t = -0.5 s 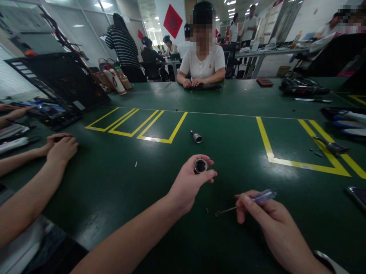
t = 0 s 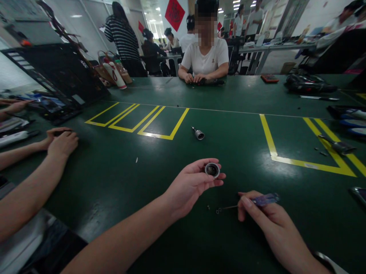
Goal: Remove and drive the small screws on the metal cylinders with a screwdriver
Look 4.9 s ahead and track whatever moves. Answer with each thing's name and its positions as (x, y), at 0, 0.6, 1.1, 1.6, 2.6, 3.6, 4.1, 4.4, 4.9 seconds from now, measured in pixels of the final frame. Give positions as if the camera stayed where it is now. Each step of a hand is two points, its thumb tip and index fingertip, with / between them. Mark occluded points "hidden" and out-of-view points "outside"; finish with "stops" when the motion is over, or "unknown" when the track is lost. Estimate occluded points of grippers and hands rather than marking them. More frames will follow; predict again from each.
metal cylinder with shaft: (212, 170) (213, 176) (219, 184) (222, 188) (218, 189) (216, 186) (213, 175) (216, 176) (221, 183)
purple-handled screwdriver: (256, 202) (263, 230) (257, 232) (253, 234) (255, 236) (276, 234) (257, 210) (256, 223) (267, 243)
left hand: (215, 178)/(218, 162) (218, 185)/(221, 167) (221, 195)/(229, 175) (224, 199)/(231, 180) (221, 194)/(231, 184) (219, 186)/(227, 179) (219, 183)/(217, 169) (221, 183)/(219, 169) (224, 189)/(227, 176)
right hand: (241, 198)/(240, 219) (245, 222)/(245, 230) (243, 229)/(233, 223) (239, 223)/(235, 226) (241, 223)/(235, 227) (257, 224)/(249, 228) (240, 205)/(238, 223) (240, 219)/(239, 230) (253, 233)/(246, 236)

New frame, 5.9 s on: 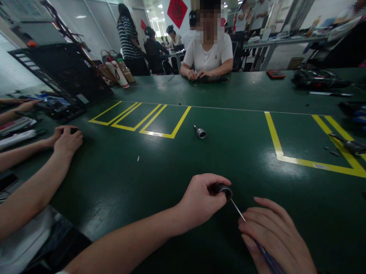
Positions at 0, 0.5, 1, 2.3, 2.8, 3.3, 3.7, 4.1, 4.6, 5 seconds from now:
metal cylinder with shaft: (224, 192) (224, 191) (224, 191) (214, 177) (214, 179) (215, 179) (214, 176) (221, 184) (224, 191) (224, 190)
purple-handled screwdriver: (261, 248) (256, 249) (258, 250) (269, 221) (251, 223) (248, 224) (257, 229) (276, 228) (268, 233) (262, 243)
left hand: (228, 196)/(234, 185) (227, 194)/(233, 184) (226, 194)/(233, 184) (217, 181)/(219, 169) (218, 181)/(220, 170) (219, 182)/(221, 172) (217, 183)/(220, 168) (224, 190)/(226, 176) (227, 193)/(233, 185) (224, 190)/(234, 182)
right hand: (250, 230)/(240, 232) (247, 231)/(238, 235) (247, 229)/(237, 235) (249, 216)/(240, 219) (235, 222)/(231, 229) (232, 222)/(229, 226) (239, 224)/(233, 224) (256, 221)/(246, 216) (249, 225)/(240, 221) (247, 227)/(237, 226)

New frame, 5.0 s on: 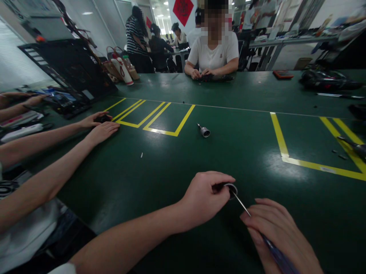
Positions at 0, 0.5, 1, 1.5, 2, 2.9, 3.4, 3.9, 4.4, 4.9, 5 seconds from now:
metal cylinder with shaft: (228, 189) (228, 189) (228, 188) (226, 186) (225, 183) (223, 181) (226, 183) (227, 182) (226, 182) stops
purple-handled screwdriver: (268, 242) (267, 242) (270, 244) (265, 247) (267, 247) (261, 233) (262, 229) (267, 231) (268, 231) (265, 234) (265, 234)
left hand: (228, 189)/(239, 181) (230, 189)/(238, 180) (228, 188)/(238, 179) (227, 187)/(234, 177) (226, 184)/(232, 173) (225, 186)/(233, 174) (223, 189)/(237, 177) (231, 191)/(233, 175) stops
right hand: (252, 226)/(242, 224) (251, 229)/(242, 225) (255, 230)/(246, 229) (252, 229)/(242, 229) (250, 231)/(242, 233) (248, 224)/(238, 219) (247, 223)/(240, 215) (248, 222)/(241, 216) (251, 224)/(244, 219) (248, 224)/(240, 217) (248, 224)/(239, 217)

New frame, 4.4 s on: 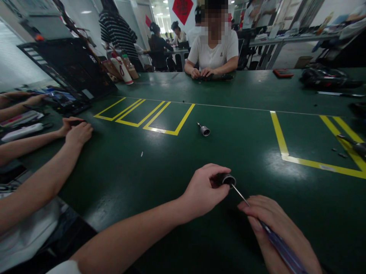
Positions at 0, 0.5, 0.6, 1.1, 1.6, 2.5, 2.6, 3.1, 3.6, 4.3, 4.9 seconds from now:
purple-handled screwdriver: (267, 228) (264, 231) (264, 231) (260, 230) (258, 230) (276, 229) (274, 223) (255, 249) (271, 235) (269, 238) (264, 237)
left hand: (229, 187)/(233, 173) (225, 185)/(231, 173) (226, 186)/(231, 173) (227, 187)/(234, 175) (227, 187)/(235, 173) (222, 183)/(232, 170) (223, 183)/(231, 169) (224, 181)/(230, 168) (227, 183)/(233, 172) (228, 186)/(239, 180) (224, 183)/(236, 180)
right hand: (251, 221)/(243, 216) (247, 221)/(239, 215) (247, 222)/(238, 215) (248, 223)/(237, 213) (248, 224)/(238, 215) (255, 222)/(255, 237) (255, 217)/(256, 239) (244, 234)/(240, 244) (255, 226)/(244, 220) (253, 224)/(242, 221) (251, 224)/(240, 219)

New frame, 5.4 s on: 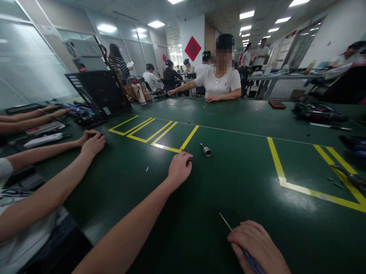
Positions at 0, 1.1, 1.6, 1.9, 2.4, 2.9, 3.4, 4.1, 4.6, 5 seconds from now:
metal cylinder with shaft: (206, 151) (222, 157) (215, 206) (213, 209) (222, 200) (224, 209) stops
purple-handled screwdriver: (245, 251) hidden hidden hidden (264, 222) (254, 243) (257, 226) stops
left hand: (190, 161)/(193, 157) (230, 164)/(228, 152) (225, 217)/(217, 194) (222, 214)/(214, 197) (231, 200)/(224, 195) (226, 203)/(223, 201) (231, 210)/(225, 206) stops

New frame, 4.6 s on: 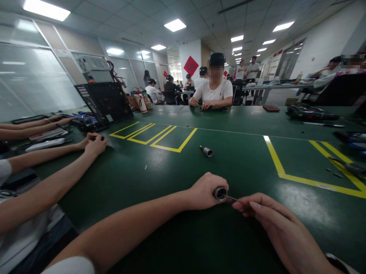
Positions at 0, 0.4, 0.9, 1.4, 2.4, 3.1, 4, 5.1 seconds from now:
left hand: (229, 202)/(223, 197) (229, 201)/(223, 196) (230, 200)/(223, 195) (231, 197)/(223, 192) (228, 199)/(223, 189) (229, 202)/(224, 197) stops

